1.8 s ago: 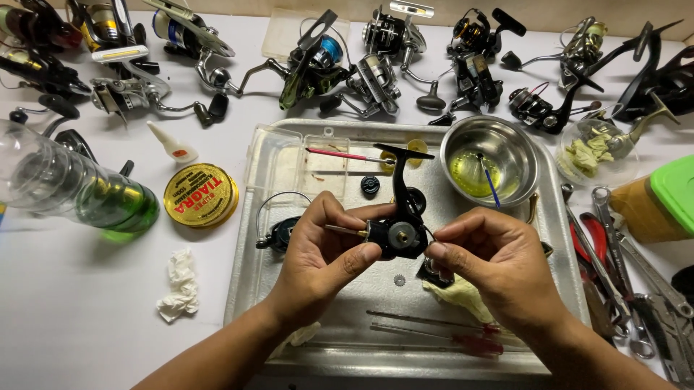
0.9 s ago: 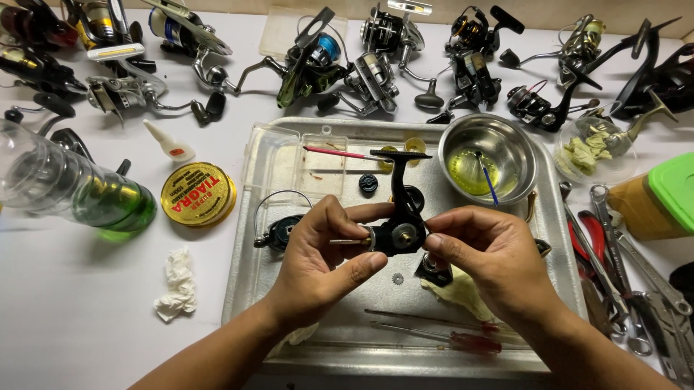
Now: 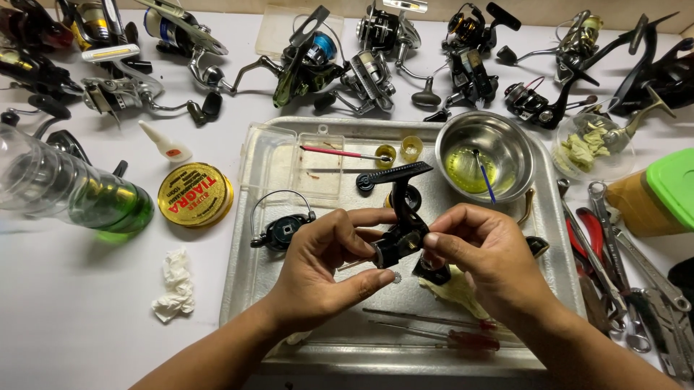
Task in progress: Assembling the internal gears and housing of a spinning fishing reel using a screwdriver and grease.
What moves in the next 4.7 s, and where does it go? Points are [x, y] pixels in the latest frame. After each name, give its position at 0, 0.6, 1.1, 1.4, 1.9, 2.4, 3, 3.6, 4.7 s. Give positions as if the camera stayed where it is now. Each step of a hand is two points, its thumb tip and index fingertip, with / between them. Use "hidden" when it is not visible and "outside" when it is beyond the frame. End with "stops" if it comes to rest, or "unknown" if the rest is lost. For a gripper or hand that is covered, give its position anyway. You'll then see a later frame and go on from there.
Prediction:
black spinning reel body: [404, 233] [395, 225] [394, 226] [384, 219] [381, 216] [384, 220] [383, 220] [383, 221] [406, 261]
black reel side cover: [432, 269] [432, 269] [432, 269] [432, 269] [426, 264] [427, 272] [421, 281] [413, 292] [416, 278]
left hand: [393, 277]/[358, 259] [361, 243]/[340, 227] [361, 239]/[343, 223] [352, 229]/[340, 217] [351, 224]/[337, 211] [356, 226]/[344, 216] [358, 224]/[343, 217] [359, 226]/[345, 216] [391, 267]/[373, 253]
right hand: [427, 240]/[431, 240] [422, 252]/[418, 225] [421, 249]/[421, 227] [441, 233]/[438, 219] [435, 283]/[426, 244] [426, 286]/[425, 263] [433, 306]/[419, 270] [424, 305]/[411, 294] [428, 286]/[416, 263]

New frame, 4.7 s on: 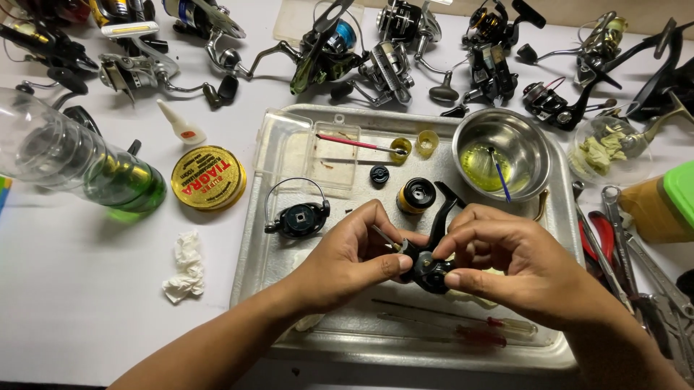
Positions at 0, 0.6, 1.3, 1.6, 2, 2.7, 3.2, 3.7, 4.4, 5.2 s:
black spinning reel body: [425, 256] [418, 245] [423, 242] [423, 240] [424, 240] [422, 238] [422, 239] [423, 239] [421, 242] [414, 237]
black reel side cover: [436, 273] [423, 253] [431, 251] [432, 250] [434, 250] [434, 247] [433, 249] [433, 249] [430, 254] [422, 247]
left hand: [409, 260]/[391, 246] [402, 247]/[386, 236] [404, 253]/[385, 237] [405, 253]/[385, 236] [405, 256]/[386, 235] [409, 260]/[386, 240] [407, 259]/[386, 239] [407, 258]/[385, 240] [411, 267]/[378, 237] [409, 264]/[372, 236]
right hand: [446, 281]/[434, 258] [414, 268]/[418, 226] [421, 263]/[428, 230] [422, 262]/[432, 229] [421, 262]/[431, 229] [423, 264]/[434, 229] [422, 263]/[432, 232] [421, 264]/[431, 230] [414, 265]/[431, 233] [434, 257]/[432, 226]

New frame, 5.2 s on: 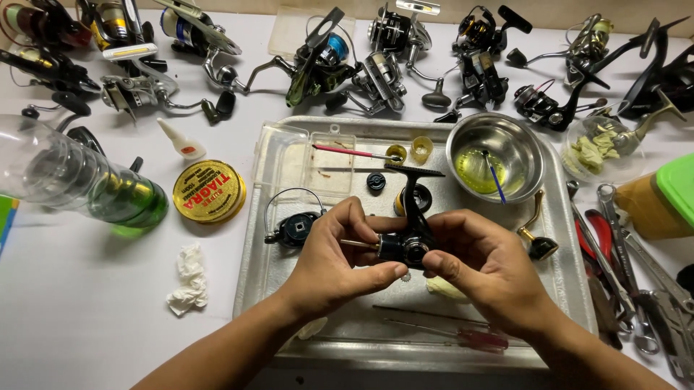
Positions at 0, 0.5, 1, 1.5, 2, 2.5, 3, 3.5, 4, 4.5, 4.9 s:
left hand: [402, 268]/[366, 243] [401, 266]/[370, 241] [407, 267]/[377, 236] [411, 271]/[382, 239] [410, 270]/[376, 242] [391, 245]/[374, 237] [393, 245]/[374, 239] stops
right hand: [428, 261]/[425, 231] [421, 262]/[421, 246] [420, 260]/[425, 241] [418, 265]/[437, 245] [417, 264]/[439, 247] [409, 266]/[421, 221] [408, 264]/[423, 227] [411, 262]/[419, 225] [414, 261]/[420, 226] [411, 264]/[422, 229] [412, 267]/[423, 226]

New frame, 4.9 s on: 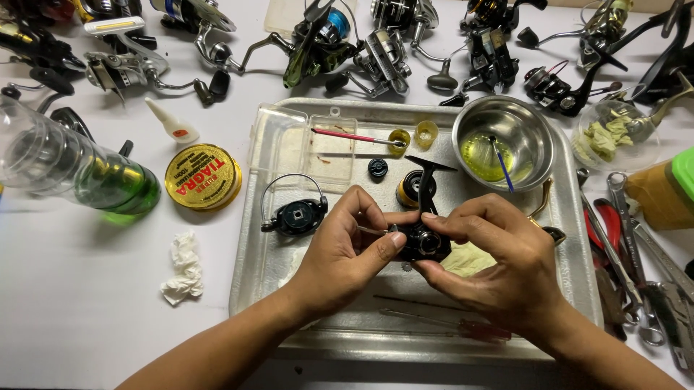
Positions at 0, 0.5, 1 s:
left hand: [401, 238]/[378, 231] [411, 252]/[369, 228] [408, 255]/[368, 230]
right hand: [417, 258]/[430, 216] [411, 262]/[421, 214] [425, 250]/[427, 247]

